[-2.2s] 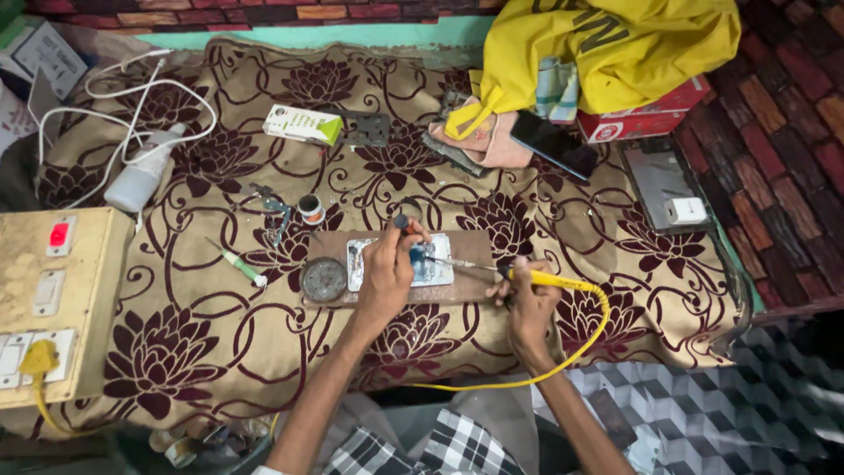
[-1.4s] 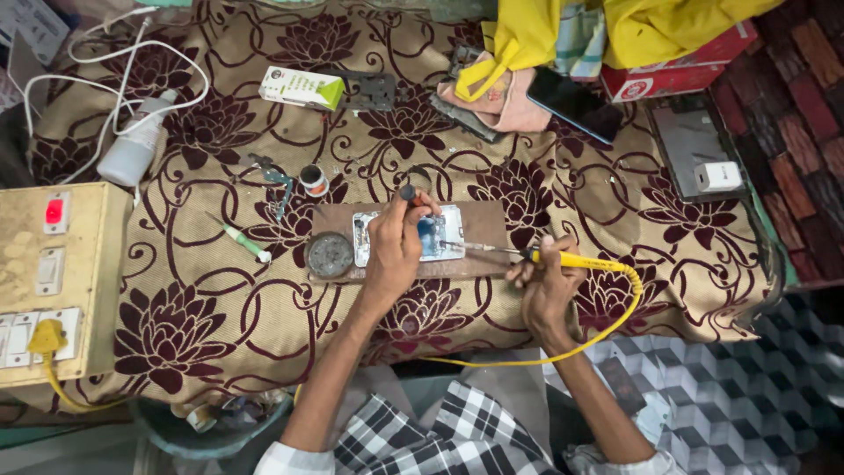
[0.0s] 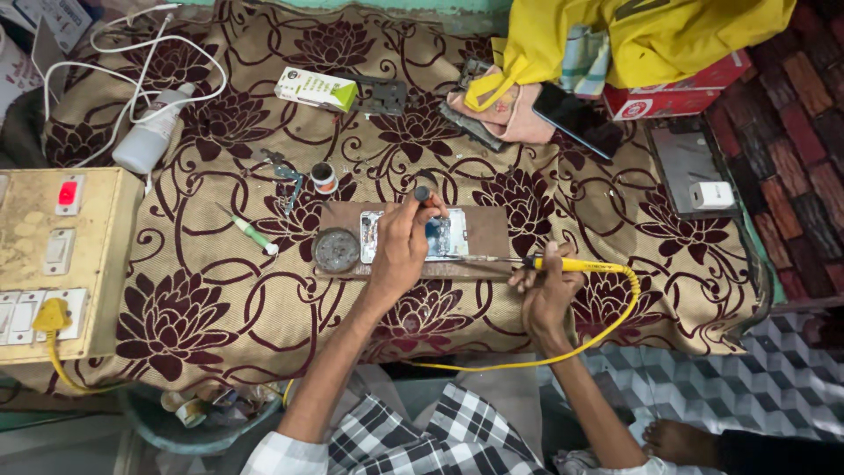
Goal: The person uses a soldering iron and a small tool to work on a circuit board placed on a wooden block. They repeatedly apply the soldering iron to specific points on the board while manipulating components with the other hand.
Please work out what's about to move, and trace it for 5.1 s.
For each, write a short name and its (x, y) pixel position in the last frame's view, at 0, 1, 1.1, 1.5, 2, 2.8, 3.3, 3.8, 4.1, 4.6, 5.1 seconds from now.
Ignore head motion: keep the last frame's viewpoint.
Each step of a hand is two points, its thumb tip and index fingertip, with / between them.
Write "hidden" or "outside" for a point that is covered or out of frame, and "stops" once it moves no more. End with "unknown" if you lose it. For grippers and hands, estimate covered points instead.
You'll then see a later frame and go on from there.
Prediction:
left hand: (429, 208)/(443, 203) (427, 206)/(441, 196) (427, 205)/(439, 203) (422, 208)/(437, 200) (428, 206)/(437, 199) (430, 201)/(439, 196) (420, 212)/(434, 204) (425, 220)/(439, 204) (427, 219)/(441, 208) (416, 223)/(439, 210) (429, 214)/(442, 207)

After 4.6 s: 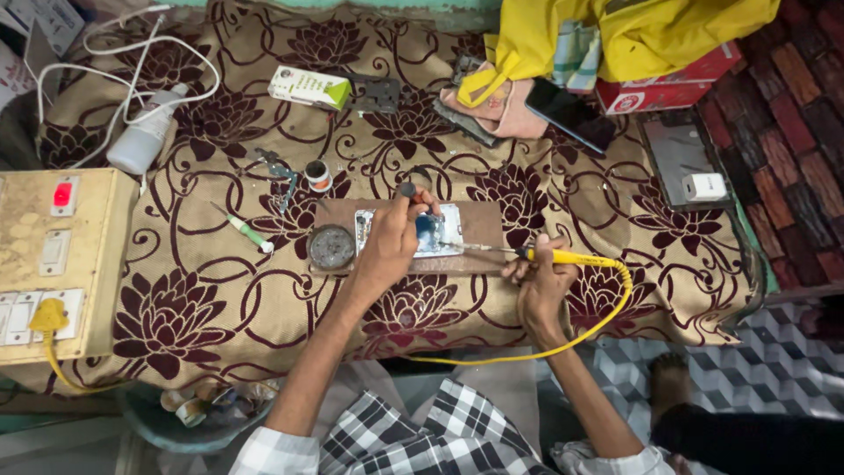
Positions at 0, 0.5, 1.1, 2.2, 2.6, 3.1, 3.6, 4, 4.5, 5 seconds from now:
left hand: (408, 215)/(430, 202) (420, 206)/(433, 199) (414, 203)/(430, 197) (409, 209)/(427, 195) (417, 209)/(431, 202) (417, 209)/(432, 194) (414, 199)/(430, 193) stops

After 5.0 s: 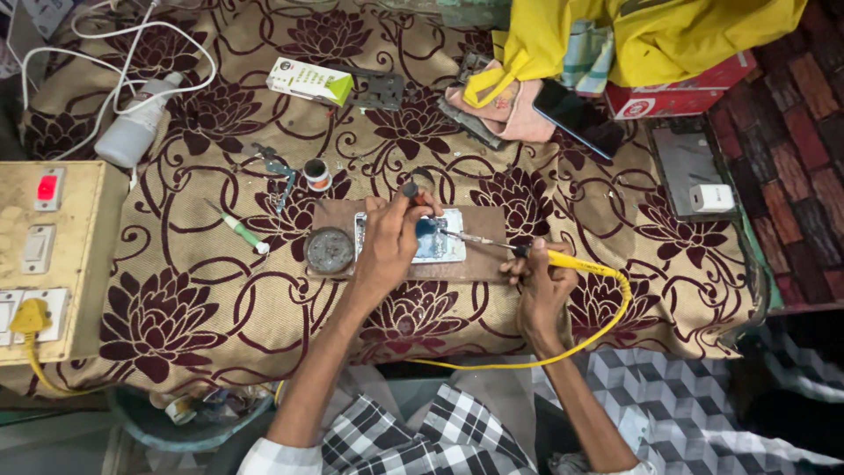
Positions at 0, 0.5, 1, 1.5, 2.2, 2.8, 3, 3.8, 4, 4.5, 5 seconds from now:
yellow soldering iron: (533, 253) (538, 255) (534, 249) (534, 248) (543, 251) (552, 238) (547, 241) (535, 239) stops
right hand: (541, 244)/(536, 256) (543, 244)/(536, 255) (538, 240)/(532, 249) (541, 236)/(538, 250) (554, 242)/(548, 250) (554, 228)/(552, 237) (551, 228)/(547, 241) (539, 226)/(540, 240) stops

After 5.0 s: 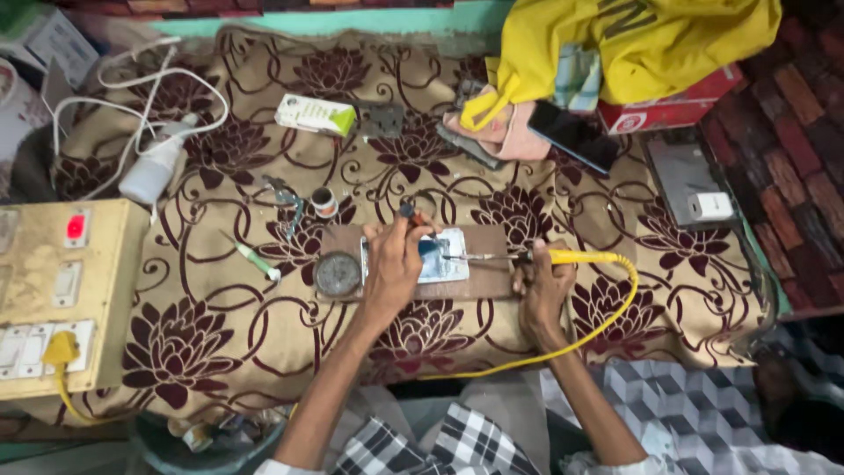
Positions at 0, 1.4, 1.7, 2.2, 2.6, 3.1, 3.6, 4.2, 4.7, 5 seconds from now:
yellow soldering iron: (537, 256) (540, 251) (532, 252) (533, 248) (539, 254) (565, 256) (586, 271) (514, 343) (526, 347) (536, 333)
small orange and black screwdriver: (417, 219) (413, 212) (414, 211) (415, 212) (410, 207) (249, 264) (323, 282) (397, 303) (435, 326) (432, 329)
round grey metal tin: (338, 274) (338, 274) (338, 274) (338, 274) (338, 274) (338, 274) (334, 271) (413, 274) (438, 282) (434, 281)
left hand: (417, 225)/(426, 214) (414, 221)/(421, 212) (414, 219)/(422, 213) (416, 221)/(421, 213) (413, 220)/(413, 215) (261, 264)/(279, 267) (372, 287)/(310, 257) (429, 299)/(396, 249) (452, 302)/(423, 253) (438, 300)/(412, 255)
right hand: (541, 239)/(541, 258) (543, 238)/(542, 252) (533, 240)/(528, 256) (534, 236)/(529, 256) (536, 243)/(538, 259) (572, 245)/(561, 257) (605, 270)/(582, 281) (507, 343)/(524, 330) (517, 334)/(534, 337) (539, 320)/(544, 323)

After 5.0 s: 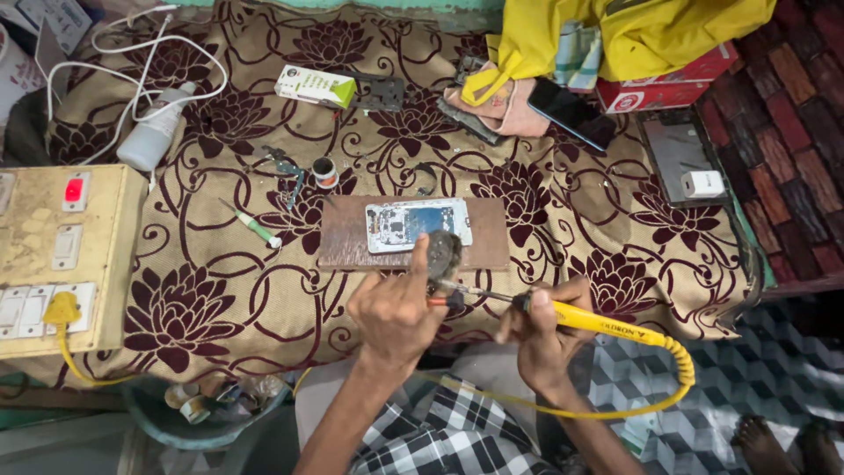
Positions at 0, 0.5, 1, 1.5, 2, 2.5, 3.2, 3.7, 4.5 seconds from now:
yellow soldering iron: (541, 307) (531, 310) (524, 311) (509, 333) (500, 320) (548, 279) (553, 233) (548, 232) (539, 231)
small orange and black screwdriver: (439, 302) (431, 314) (421, 336) (412, 327) (424, 336) (373, 267) (366, 202) (418, 173) (427, 177)
round grey metal tin: (442, 255) (430, 266) (425, 285) (413, 276) (433, 286) (369, 250) (355, 235) (346, 226) (346, 226)
left hand: (445, 274)/(419, 230) (443, 279)/(409, 243) (436, 305)/(401, 265) (430, 294)/(390, 263) (438, 300)/(404, 268) (387, 272)/(360, 282) (368, 213)/(372, 206) (412, 165)/(431, 174) (426, 175)/(441, 178)
right hand: (544, 294)/(548, 298) (530, 298)/(540, 309) (520, 306)/(533, 297) (511, 324)/(507, 327) (496, 312)/(496, 304) (552, 268)/(540, 277) (568, 227)/(551, 241) (559, 220)/(542, 236) (545, 220)/(535, 237)

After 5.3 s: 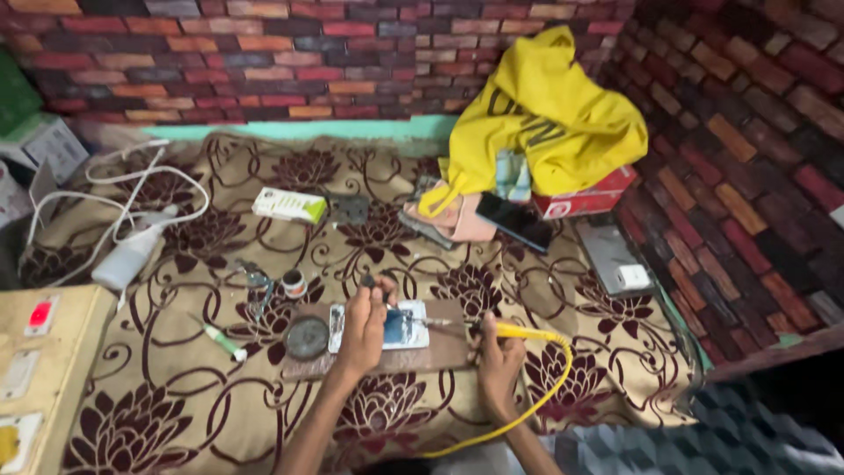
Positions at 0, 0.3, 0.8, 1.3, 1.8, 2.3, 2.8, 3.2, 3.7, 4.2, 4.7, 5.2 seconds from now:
left hand: (380, 288)/(392, 290) (377, 293)/(389, 298) stops
right hand: (489, 319)/(481, 330) (501, 322)/(487, 332) (504, 319)/(499, 331) (494, 319)/(488, 328) stops

